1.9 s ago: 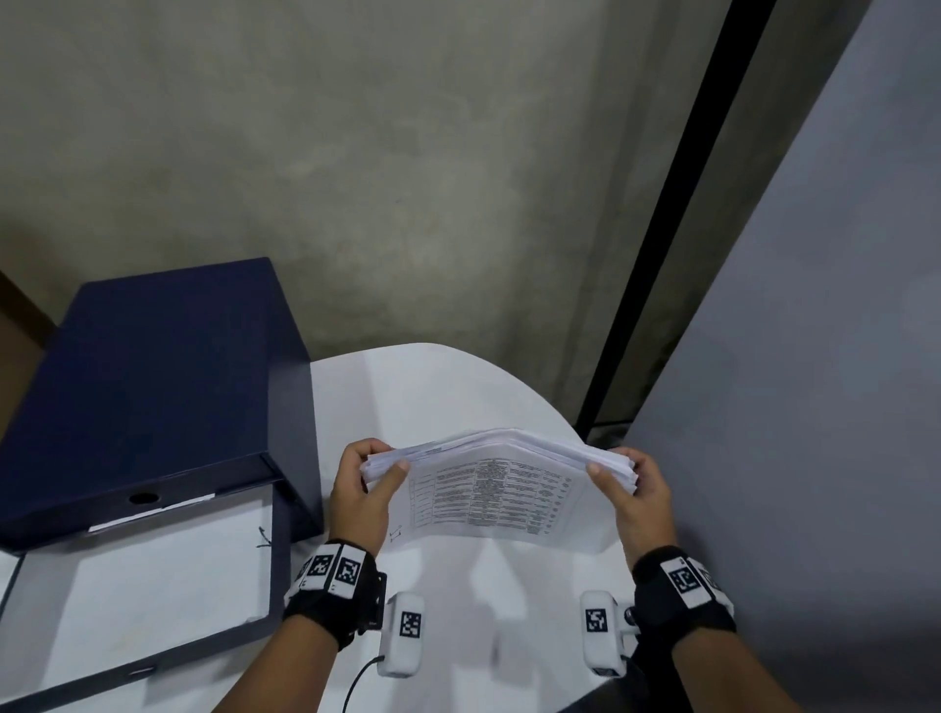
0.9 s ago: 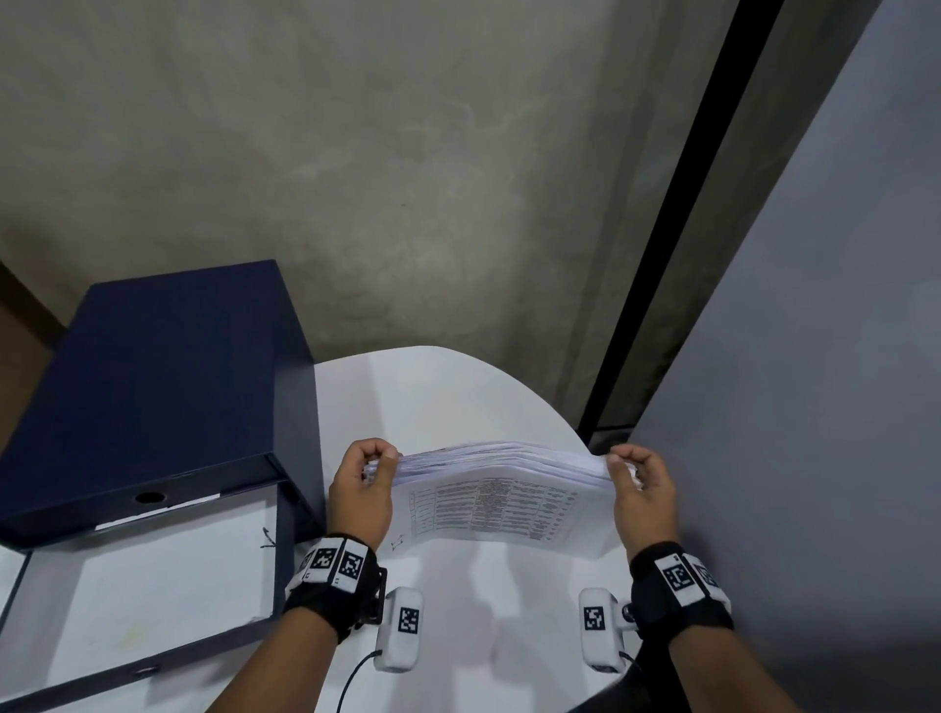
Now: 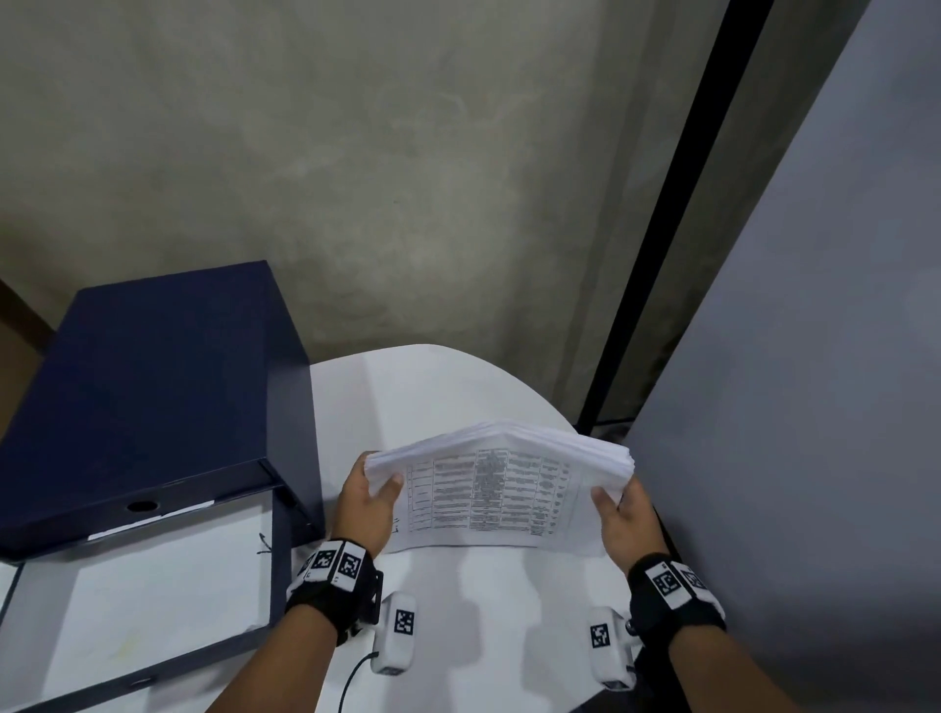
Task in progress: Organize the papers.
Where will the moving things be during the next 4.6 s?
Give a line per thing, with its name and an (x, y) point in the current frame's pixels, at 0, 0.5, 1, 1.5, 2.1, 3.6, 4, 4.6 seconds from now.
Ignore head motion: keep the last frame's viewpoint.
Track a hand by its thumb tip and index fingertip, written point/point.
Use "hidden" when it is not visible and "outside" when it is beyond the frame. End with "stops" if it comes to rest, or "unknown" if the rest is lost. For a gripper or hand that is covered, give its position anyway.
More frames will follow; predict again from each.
stack of printed white papers: (497, 487) (491, 481) (494, 488) (494, 483) (498, 470) (478, 451) stops
left hand: (398, 473)/(397, 458) (394, 481)/(392, 471) (382, 507)/(384, 468) (378, 508)/(382, 458) (391, 476)/(387, 457) (419, 403)/(389, 374) (417, 429)/(396, 399) (415, 416)/(404, 398)
right hand: (595, 489)/(598, 460) (588, 483)/(593, 452) (601, 506)/(599, 464) (597, 496)/(599, 455) (596, 475)/(607, 442) (537, 419)/(535, 393) (528, 436)/(543, 402) (540, 417)/(546, 401)

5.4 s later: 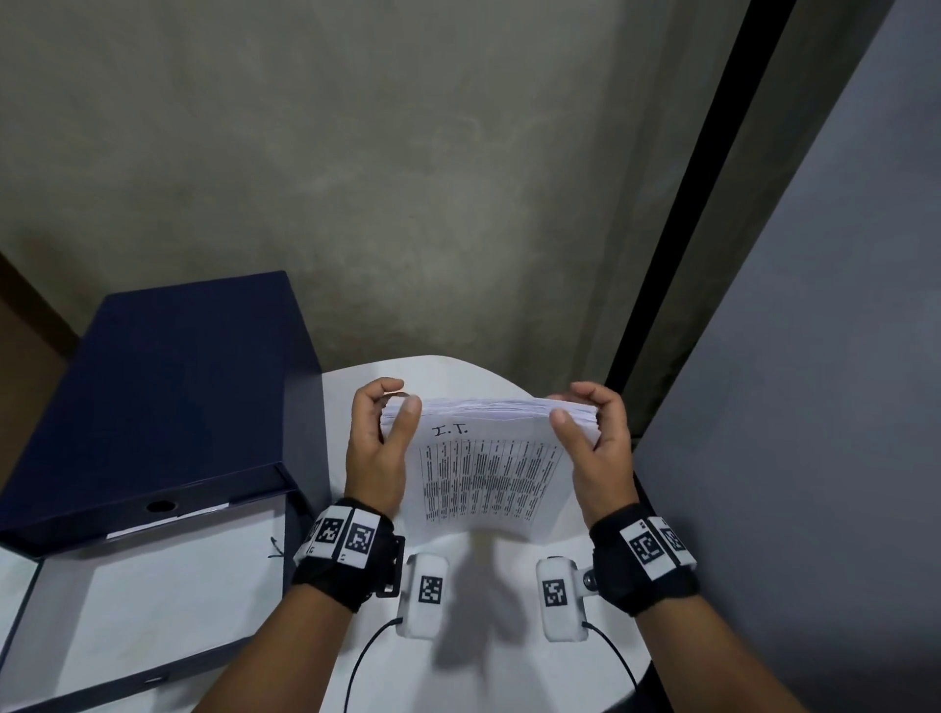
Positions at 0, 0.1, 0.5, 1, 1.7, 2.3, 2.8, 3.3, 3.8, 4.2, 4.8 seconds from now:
stack of printed white papers: (487, 469) (487, 466) (487, 460) (486, 447) (487, 462) (477, 473) (487, 465) (483, 470) (482, 478) (489, 459) (502, 482)
left hand: (412, 400)/(403, 385) (432, 436)/(403, 397) (421, 442)/(411, 426) (433, 476)/(418, 458) (435, 494)/(420, 471) (440, 448)/(424, 425) (437, 446)/(433, 425) (437, 458)/(426, 435) (431, 438)/(408, 414) (436, 455)/(421, 432) (459, 459)/(470, 439)
right hand: (555, 412)/(572, 393) (549, 448)/(577, 406) (554, 448)/(564, 420) (536, 472)/(543, 455) (535, 490)/(547, 468) (468, 438)/(485, 368) (395, 489)/(411, 404) (510, 469)/(485, 411) (548, 455)/(552, 434) (543, 453)/(551, 440) (538, 434)/(517, 412)

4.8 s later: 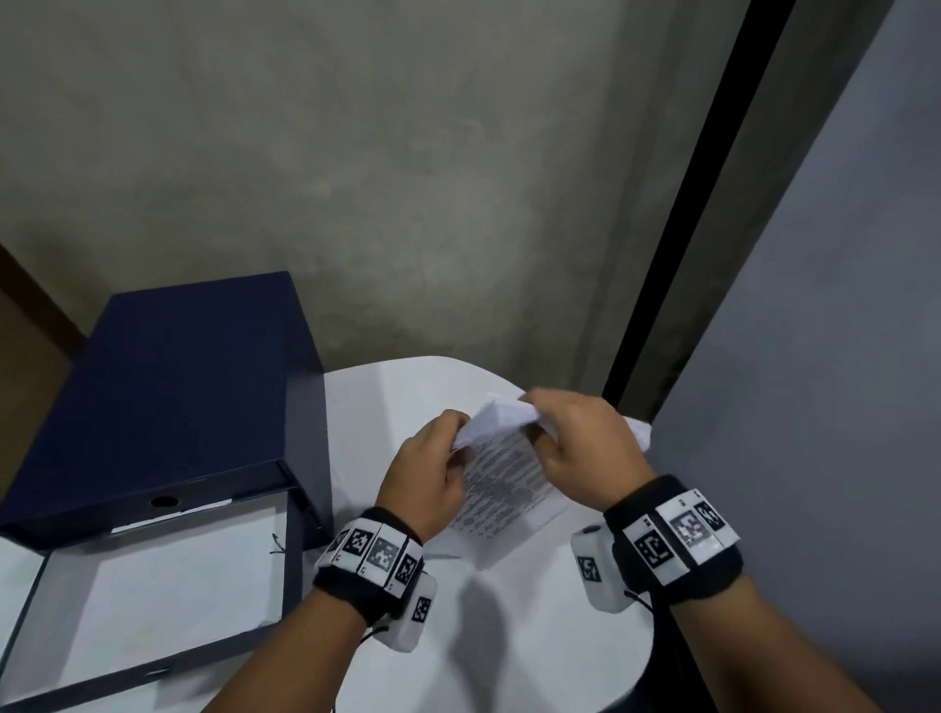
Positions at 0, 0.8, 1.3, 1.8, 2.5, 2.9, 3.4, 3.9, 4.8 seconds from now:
stack of printed white papers: (501, 479) (494, 485) (488, 494) (504, 458) (486, 439) (477, 463) (475, 467) stops
left hand: (459, 456)/(469, 436) (404, 488)/(394, 465) (400, 508)/(390, 490) (478, 434)/(478, 402) (417, 419)/(412, 395) (412, 454)/(401, 432) (421, 452)/(397, 425) (414, 428)/(397, 416) (434, 428)/(409, 420)
right hand: (537, 432)/(516, 410) (587, 497)/(588, 474) (580, 504)/(578, 481) (575, 419)/(556, 407) (551, 421)/(555, 394) (536, 464)/(547, 438) (527, 452)/(556, 421) (534, 432)/(550, 419) (517, 444)/(532, 428)

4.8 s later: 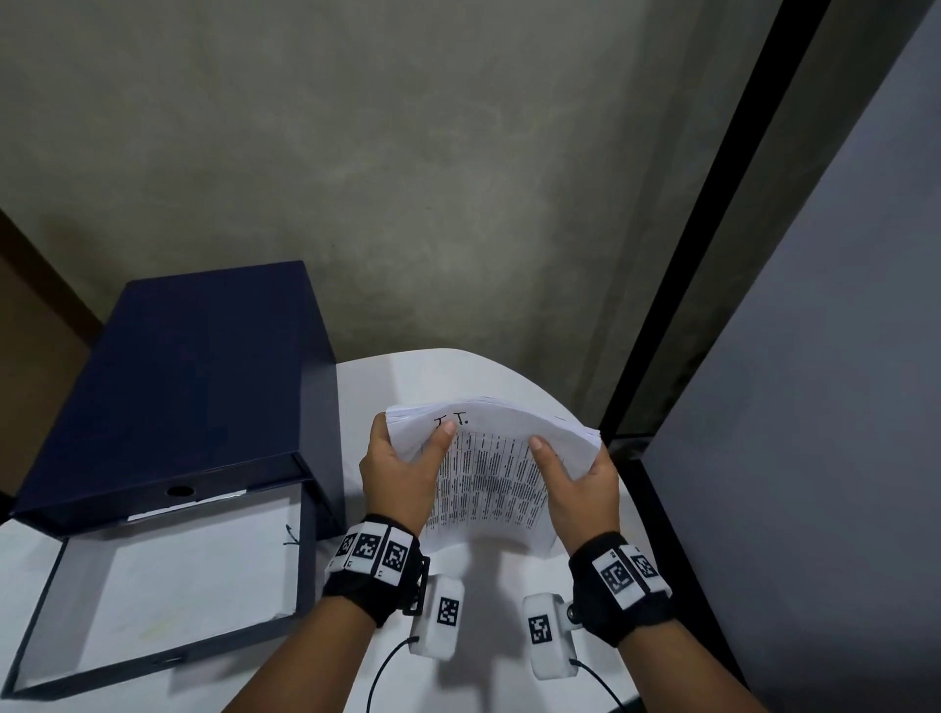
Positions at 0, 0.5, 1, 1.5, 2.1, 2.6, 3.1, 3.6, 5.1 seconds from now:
stack of printed white papers: (490, 470) (494, 436) (487, 452) (487, 465) stops
left hand: (451, 424)/(426, 415) (436, 428)/(417, 419) (432, 460)/(418, 447) (426, 451)/(408, 421) (415, 414)/(407, 405) (405, 397)/(409, 399) (435, 443)/(390, 388) (434, 423)/(418, 407) (433, 494)/(426, 472)
right hand: (535, 442)/(551, 426) (548, 437)/(558, 428) (532, 461)/(543, 445) (548, 470)/(574, 432) (564, 435)/(575, 414) (578, 403)/(573, 411) (554, 448)/(580, 405) (551, 439)/(562, 419) (537, 482)/(543, 467)

